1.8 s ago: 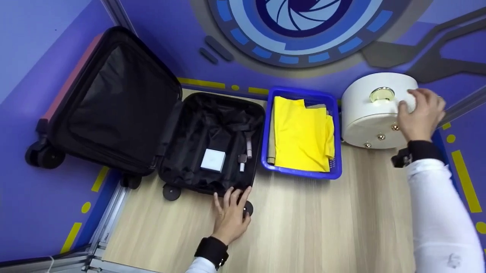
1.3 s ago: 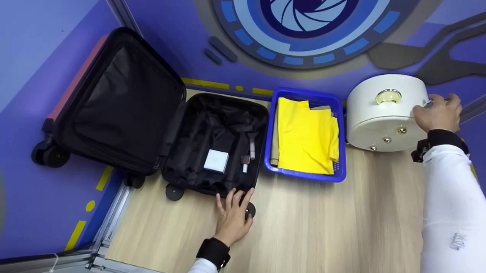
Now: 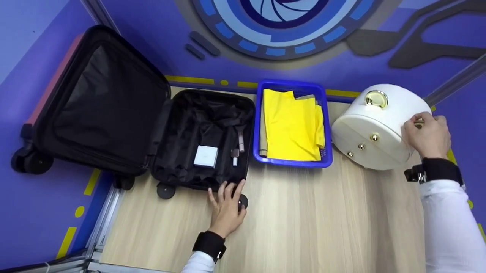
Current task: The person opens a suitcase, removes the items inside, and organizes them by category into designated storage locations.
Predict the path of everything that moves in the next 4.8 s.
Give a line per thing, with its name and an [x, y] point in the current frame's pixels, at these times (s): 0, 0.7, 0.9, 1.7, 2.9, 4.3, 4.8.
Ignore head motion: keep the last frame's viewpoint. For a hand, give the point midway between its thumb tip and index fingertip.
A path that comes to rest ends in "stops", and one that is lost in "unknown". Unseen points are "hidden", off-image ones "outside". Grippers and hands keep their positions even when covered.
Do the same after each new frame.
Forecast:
white round cosmetic organizer: [380, 127] [387, 176] [384, 186] [380, 195] [386, 191] stops
white top drawer with gold knob: [374, 137] [373, 186] [368, 195] [358, 197] [358, 198] [345, 211] [345, 212]
white middle drawer with gold knob: [361, 146] [359, 191] [355, 200] [346, 203] [346, 202] hidden hidden
white bottom drawer with gold knob: [350, 154] [347, 196] [343, 204] [335, 207] hidden hidden hidden
right hand: [415, 125] [419, 183] [414, 194] [388, 187] stops

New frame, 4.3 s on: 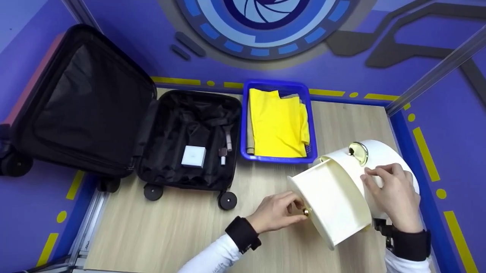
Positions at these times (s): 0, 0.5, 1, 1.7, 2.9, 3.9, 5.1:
small white square box: [194, 156] [194, 156] [194, 156] [198, 156] [289, 139] [342, 196] [337, 188]
left hand: [305, 213] [244, 156] [207, 144] [202, 154] [289, 141] [344, 199] [314, 199]

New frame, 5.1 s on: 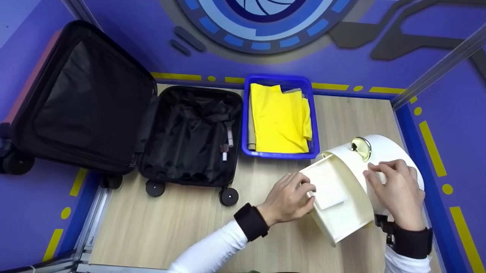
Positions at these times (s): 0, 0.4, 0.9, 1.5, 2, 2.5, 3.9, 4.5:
white top drawer with gold knob: [334, 199] [334, 199] [332, 199] [342, 192] [347, 187] stops
left hand: [315, 195] [307, 210] [312, 211] [333, 198] [346, 192] [347, 189] [332, 195] [324, 199]
right hand: [370, 173] [371, 174] [371, 174] [371, 174] [371, 174] [370, 174] [364, 180] [366, 185]

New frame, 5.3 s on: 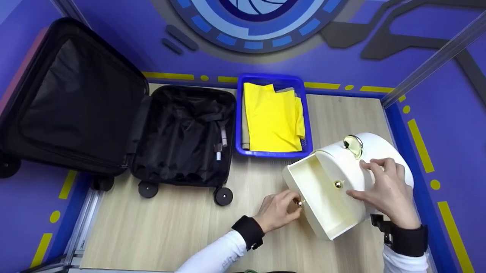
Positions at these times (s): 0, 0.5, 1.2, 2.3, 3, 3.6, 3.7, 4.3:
nail polish bottle with white cap: [218, 151] [218, 151] hidden [217, 152] [236, 125] [280, 145] [291, 154] [318, 185]
left hand: [301, 207] [285, 188] [228, 143] [221, 146] [242, 122] [289, 145] [299, 154] [322, 187]

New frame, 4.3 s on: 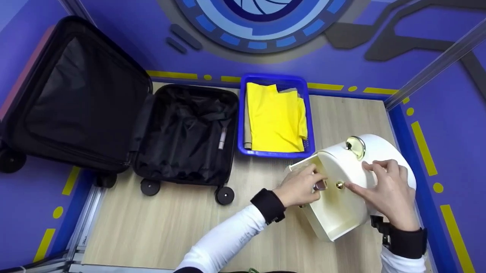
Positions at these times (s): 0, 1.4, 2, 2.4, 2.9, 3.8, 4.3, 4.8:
white middle drawer with gold knob: [325, 203] [325, 203] [325, 203] [322, 198] [324, 197] [329, 191] stops
nail polish bottle with white cap: [320, 186] hidden [316, 197] [316, 197] [316, 197] hidden hidden hidden
left hand: [324, 188] [326, 195] [301, 187] [301, 208] [308, 207] [329, 196] [331, 193] [319, 193]

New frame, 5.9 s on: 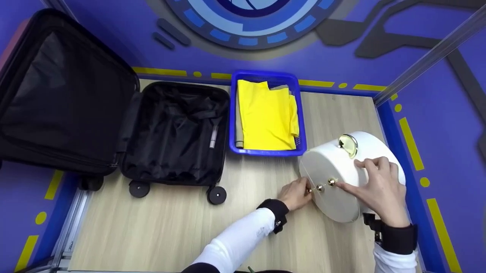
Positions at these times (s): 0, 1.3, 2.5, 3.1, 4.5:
white bottom drawer with gold knob: [311, 191] [302, 198] stops
left hand: [312, 194] [283, 205] [236, 121] [223, 135] [248, 123]

